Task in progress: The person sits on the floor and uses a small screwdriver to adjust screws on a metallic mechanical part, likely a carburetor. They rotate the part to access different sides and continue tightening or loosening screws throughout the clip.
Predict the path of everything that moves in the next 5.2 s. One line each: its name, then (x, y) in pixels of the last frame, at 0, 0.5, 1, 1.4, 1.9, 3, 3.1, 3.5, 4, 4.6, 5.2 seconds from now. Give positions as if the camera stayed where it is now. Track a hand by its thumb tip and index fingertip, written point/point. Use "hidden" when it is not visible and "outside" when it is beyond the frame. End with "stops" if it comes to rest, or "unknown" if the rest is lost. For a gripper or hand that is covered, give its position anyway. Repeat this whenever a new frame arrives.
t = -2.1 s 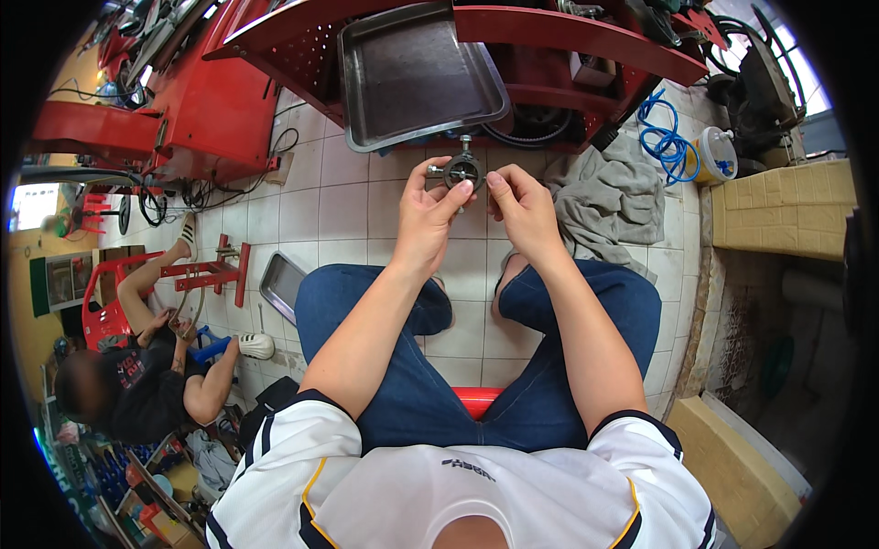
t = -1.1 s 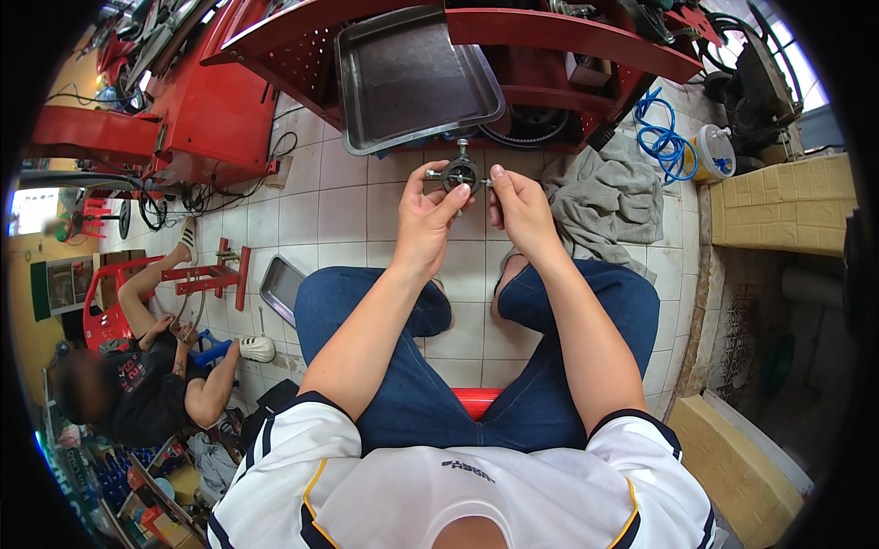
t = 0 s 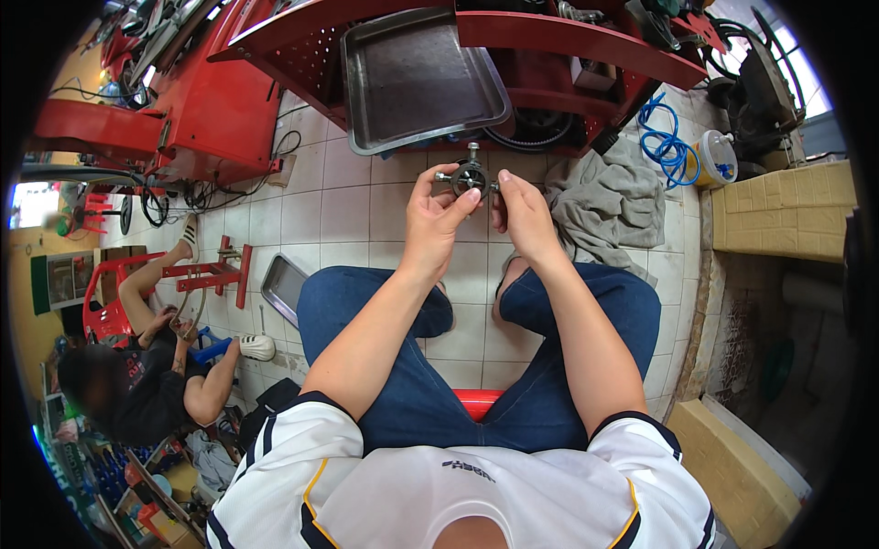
cylindrical metal puller tool with bolts: (470, 180) (472, 180) (472, 179) (480, 170) (555, 161) (446, 199) (445, 193) (438, 191) (435, 188) (438, 185) (463, 195)
left hand: (477, 194)/(456, 166) (478, 197)/(459, 166) (480, 198)/(460, 166) (489, 225)/(487, 198) (475, 188)/(468, 160) (403, 167)/(465, 165) (396, 162)/(453, 155) (377, 152)/(439, 138) (375, 154)/(437, 138) (401, 147)/(441, 142) (490, 211)/(459, 174)
right hand: (504, 171)/(496, 203) (503, 171)/(501, 208) (501, 173)/(496, 205) (532, 149)/(494, 165) (553, 146)/(568, 134) (466, 227)/(454, 177) (463, 233)/(468, 166) (451, 257)/(442, 255) (446, 255)/(448, 251) (466, 230)/(464, 238) (495, 193)/(490, 199)

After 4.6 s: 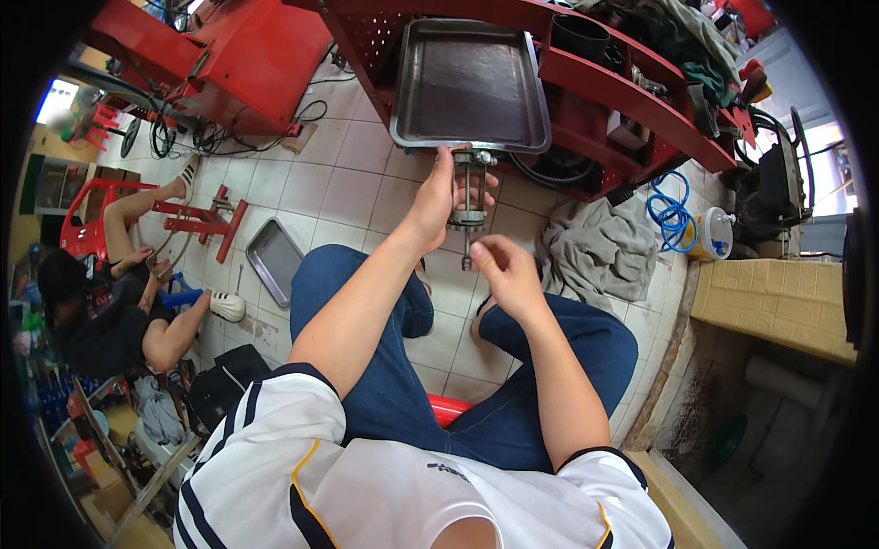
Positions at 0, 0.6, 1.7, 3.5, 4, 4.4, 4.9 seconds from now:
cylindrical metal puller tool with bolts: (470, 194) (494, 209) (489, 229) (490, 207) (489, 201) (498, 200) (521, 201)
left hand: (447, 147)/(482, 155) (514, 230)/(498, 189) (488, 267)/(492, 196) (499, 235)/(486, 183) (485, 218)/(488, 172) (493, 224)/(501, 165) (523, 245)/(491, 176)
right hand: (483, 243)/(477, 249) (524, 216)/(516, 220) (524, 218)/(513, 249) (541, 213)/(540, 211) (501, 226)/(482, 239) (500, 224)/(492, 235) (539, 211)/(528, 228)

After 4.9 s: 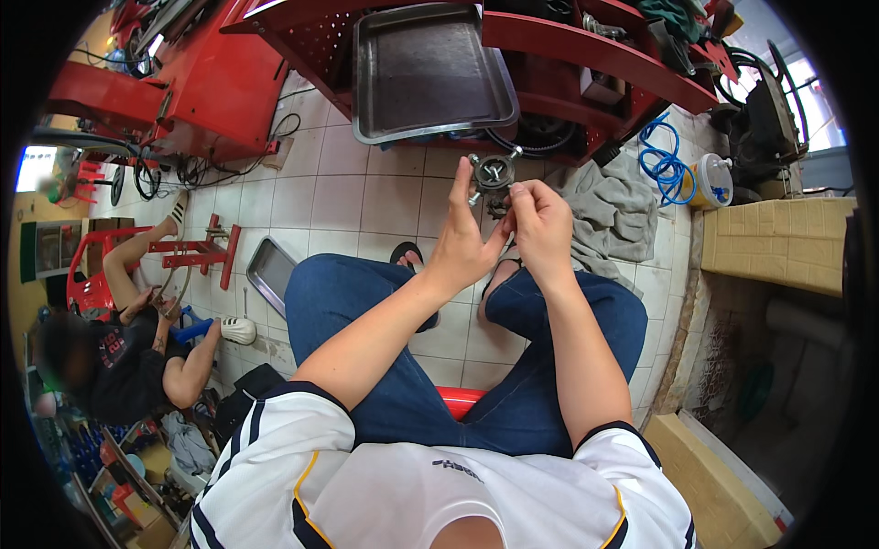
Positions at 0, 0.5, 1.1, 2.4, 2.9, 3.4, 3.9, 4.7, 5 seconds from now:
cylindrical metal puller tool with bolts: (494, 178) (487, 190) (474, 197) (457, 208) (468, 201) (462, 192) (425, 183) (423, 189) (447, 204)
left hand: (506, 224)/(456, 159) (495, 220)/(486, 157) (489, 216)/(464, 168) (478, 240)/(490, 178) (497, 223)/(482, 169) (496, 227)/(472, 175) (380, 148)/(431, 145) (435, 183)/(447, 164) (442, 199)/(469, 180)
right hand: (515, 185)/(507, 205) (515, 192)/(510, 212) (495, 203)/(495, 199) (478, 239)/(464, 223) (500, 190)/(490, 212) (490, 203)/(499, 177) (482, 201)/(472, 202) (462, 246)/(466, 212) (451, 259)/(454, 223)

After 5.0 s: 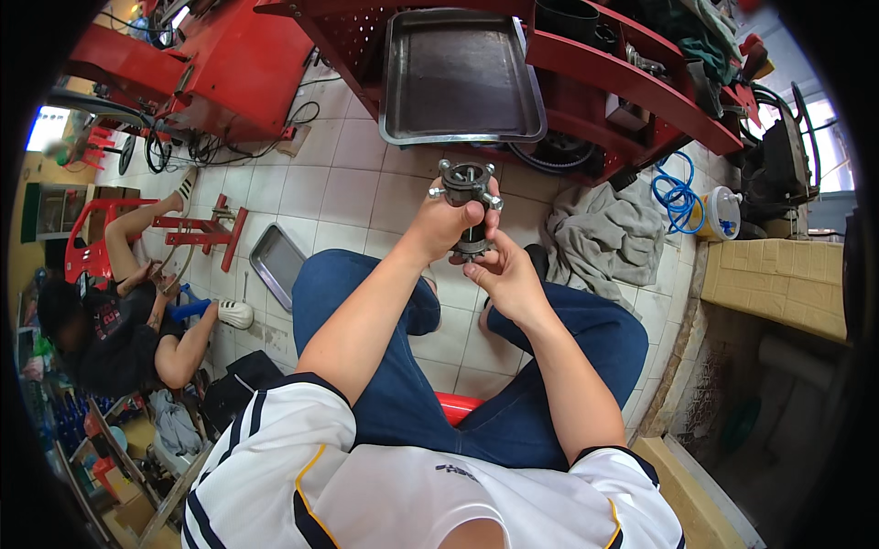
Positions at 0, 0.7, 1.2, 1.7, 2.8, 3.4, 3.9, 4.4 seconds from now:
left hand: (471, 211)/(494, 193) (461, 198)/(484, 182) (445, 182)/(499, 197) (451, 182)/(500, 198) (449, 172)/(494, 192) (452, 176)/(489, 198) (445, 169)/(485, 186) (437, 165)/(480, 182)
right hand: (466, 268)/(471, 232) (477, 256)/(487, 216) (461, 275)/(474, 251) (459, 277)/(465, 266) (461, 268)/(469, 240) (468, 265)/(477, 226) (472, 266)/(476, 216) (467, 275)/(479, 217)

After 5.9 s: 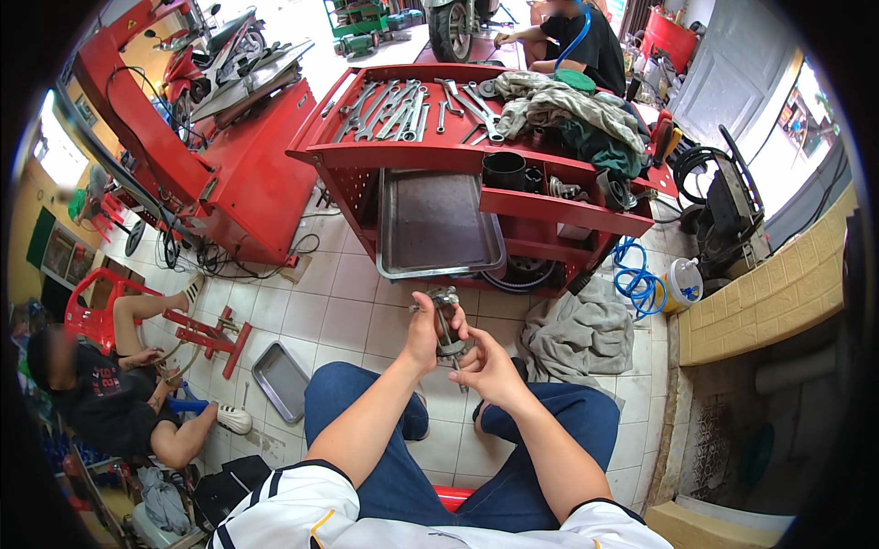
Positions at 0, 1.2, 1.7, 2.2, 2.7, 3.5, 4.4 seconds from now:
right hand: (452, 374)/(465, 332) (460, 372)/(462, 336) (450, 384)/(451, 350) (447, 374)/(454, 342) (447, 376)/(454, 342) (456, 363)/(460, 335) (463, 369)/(471, 332)

